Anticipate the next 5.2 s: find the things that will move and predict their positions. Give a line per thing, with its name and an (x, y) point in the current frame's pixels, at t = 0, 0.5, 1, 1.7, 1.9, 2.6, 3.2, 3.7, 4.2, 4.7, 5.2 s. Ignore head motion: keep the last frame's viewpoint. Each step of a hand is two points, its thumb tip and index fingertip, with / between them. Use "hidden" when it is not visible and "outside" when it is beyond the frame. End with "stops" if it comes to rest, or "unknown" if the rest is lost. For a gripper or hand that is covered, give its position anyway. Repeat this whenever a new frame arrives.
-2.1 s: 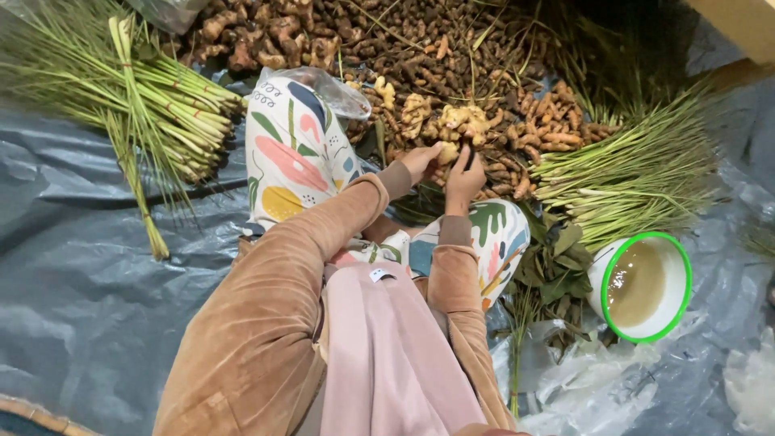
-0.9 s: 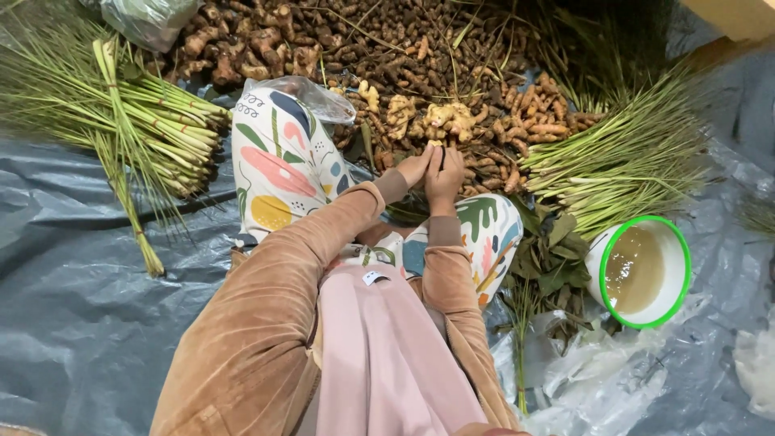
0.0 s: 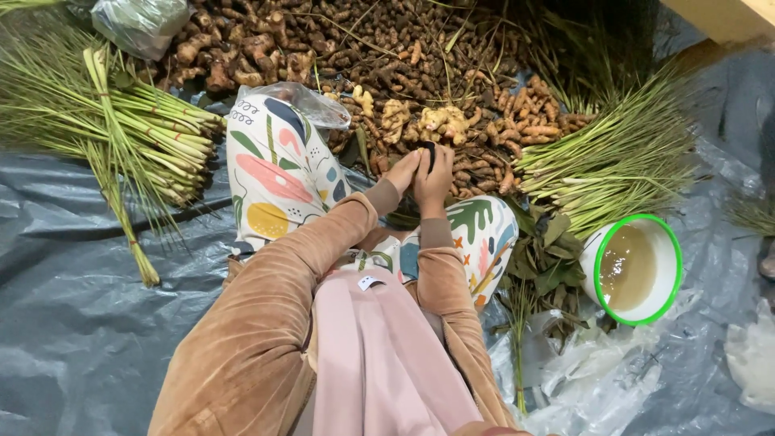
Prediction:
small pale ginger piece: (418, 173) (417, 174) (410, 171) (407, 173) (411, 177) (410, 174) (409, 172) (431, 158) (424, 161) (412, 158) (409, 169)
black cloth: (430, 155) (434, 158) (436, 158) (424, 159) (435, 157) (414, 167) (430, 163) (422, 171) (436, 164) (428, 166) (429, 162)
left hand: (425, 148)/(427, 147) (415, 154)/(418, 158) (413, 147)/(411, 164) (414, 142)/(416, 170) (420, 149)/(413, 168) (414, 140)/(414, 147) (408, 138)/(404, 146) (414, 154)/(408, 172) (431, 177)/(423, 169) (407, 145)/(415, 135) (413, 131)/(401, 135)
right hand: (432, 153)/(430, 153) (434, 158)/(428, 158) (437, 150)/(429, 156) (415, 158)/(414, 159) (438, 152)/(428, 167) (423, 157)/(421, 150) (429, 156)/(421, 171) (416, 168)/(410, 162) (443, 156)/(435, 166) (424, 159)/(418, 155) (431, 156)/(426, 166)

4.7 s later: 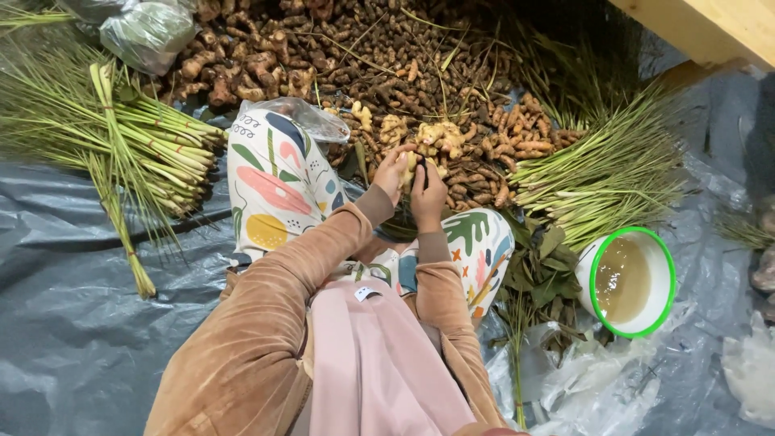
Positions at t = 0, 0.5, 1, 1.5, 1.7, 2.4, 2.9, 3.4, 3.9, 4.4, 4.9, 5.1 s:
small pale ginger piece: (408, 167) (406, 177) (401, 186) (414, 180) (424, 166) (429, 163) (421, 169) (421, 169) (411, 162) (426, 170) (424, 173) (420, 173)
black cloth: (424, 173) (425, 170) (414, 178) (429, 171) (440, 174) (445, 172) (444, 175) (439, 167) (432, 168) (446, 169) (438, 172) (434, 174)
left hand: (403, 155)/(411, 145) (409, 141)/(398, 145) (404, 152)/(407, 171) (423, 175)/(418, 184) (415, 158)/(412, 155) (419, 159)/(421, 150) (417, 149)/(411, 149) (412, 159)/(417, 155) (413, 159)/(409, 153) (424, 169)/(417, 167) (423, 169)/(422, 158) (419, 163)/(421, 177)
right hand: (420, 166)/(414, 163) (427, 164)/(422, 174) (404, 173)/(402, 158) (439, 166)/(430, 163) (456, 169)/(446, 158) (442, 163)/(439, 167) (456, 171)/(439, 178) (445, 166)/(434, 170) (431, 165)/(431, 155) (451, 164)/(440, 181) (442, 166)/(439, 153) (430, 165)/(424, 167)

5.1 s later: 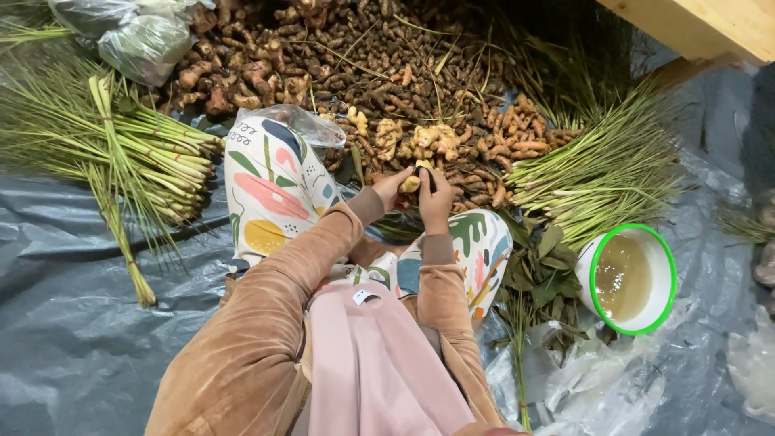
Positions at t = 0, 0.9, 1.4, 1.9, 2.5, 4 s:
small pale ginger piece: (415, 178) (412, 162) (418, 172) (422, 165) (422, 170) (421, 176)
black cloth: (429, 178) (428, 174) (434, 184) (418, 187) (437, 180) (461, 187)
left hand: (413, 168)/(416, 182) (418, 166)/(415, 168) (418, 166)/(414, 172) (422, 169)/(419, 171) (423, 178)/(420, 190) (419, 183)/(417, 173)
right hand: (425, 169)/(418, 170) (430, 170)/(432, 156) (448, 172)/(433, 181) (434, 171)/(422, 182) (434, 168)/(431, 177) (486, 184)/(475, 172)

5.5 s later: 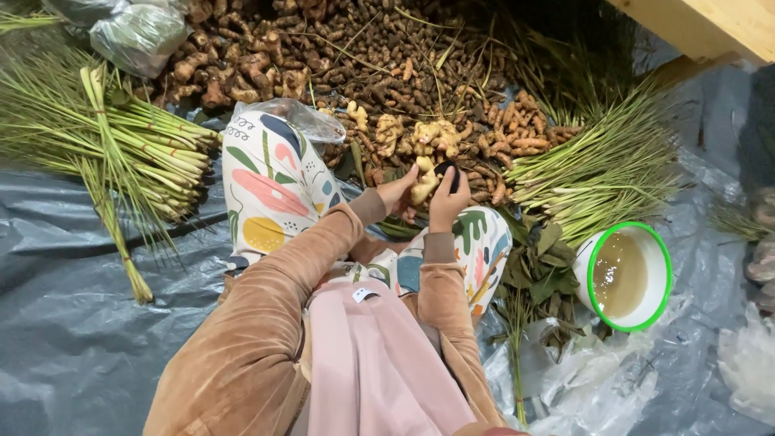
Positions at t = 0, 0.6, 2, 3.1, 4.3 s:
small pale ginger piece: (424, 179) (424, 175) (427, 182) outside hidden
black cloth: (449, 174) (457, 177) (436, 211) hidden (455, 215)
left hand: (420, 165)/(426, 190) (416, 183)/(414, 173) (366, 110)/(368, 100) (366, 96)/(369, 88) (391, 137)/(396, 132)
right hand: (453, 168)/(444, 170) (459, 172)/(458, 167) (445, 187)/(445, 187) outside (462, 194)/(459, 189)

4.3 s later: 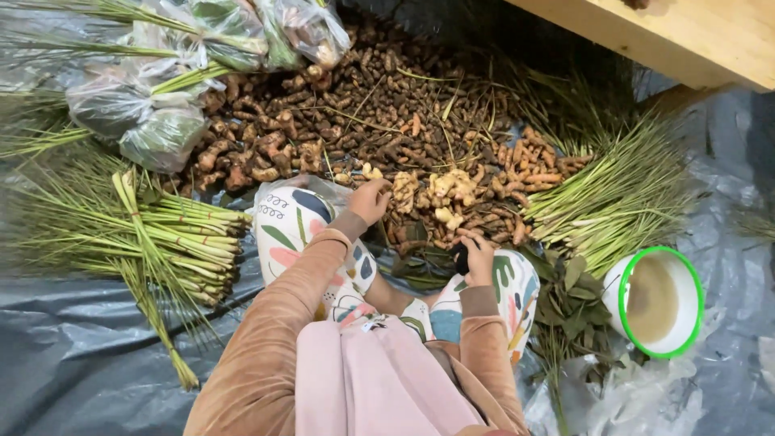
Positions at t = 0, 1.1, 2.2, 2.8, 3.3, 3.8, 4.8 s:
black cloth: (461, 258) (464, 227) (453, 223) (460, 229) (440, 221) (468, 228) (431, 239)
large knobby ginger piece: (452, 187) (457, 183) (434, 216) (421, 212) (423, 227) (436, 225) (400, 242)
left hand: (387, 192)/(391, 186) (445, 186)/(436, 177) (425, 218)/(427, 211) (408, 207)/(414, 208) (418, 219)/(424, 215) (431, 234)/(421, 209) (393, 204)/(404, 234)
right hand: (466, 236)/(462, 231) (482, 207)/(472, 205) (456, 212)/(448, 210) (483, 226)/(473, 220) (433, 217)/(441, 198) (461, 218)/(481, 209) (427, 229)/(417, 223)

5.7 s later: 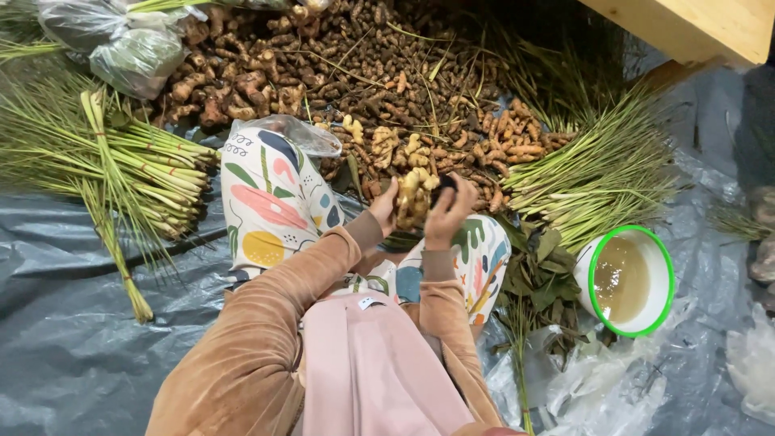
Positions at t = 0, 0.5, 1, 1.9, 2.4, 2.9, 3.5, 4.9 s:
black cloth: (444, 189) (392, 173) (447, 185) (383, 185) (385, 175) (397, 185) (416, 182) (419, 211)
large knobby ginger piece: (413, 195) (385, 182) (398, 175) (386, 177) (381, 174) (386, 172) (400, 178) (403, 178)
left hand: (399, 174)/(416, 189) (371, 159)/(390, 165) (376, 150)/(401, 158) (360, 152)/(392, 171) (363, 153)/(390, 162) (368, 146)/(387, 159) (404, 148)/(404, 159) (381, 153)/(402, 163)
right hand: (449, 188)/(451, 173) (397, 191)/(395, 169) (449, 190)/(451, 175) (403, 195)/(386, 184) (394, 193)/(387, 178) (409, 195)/(391, 191) (420, 186)/(416, 167) (428, 183)/(424, 191)

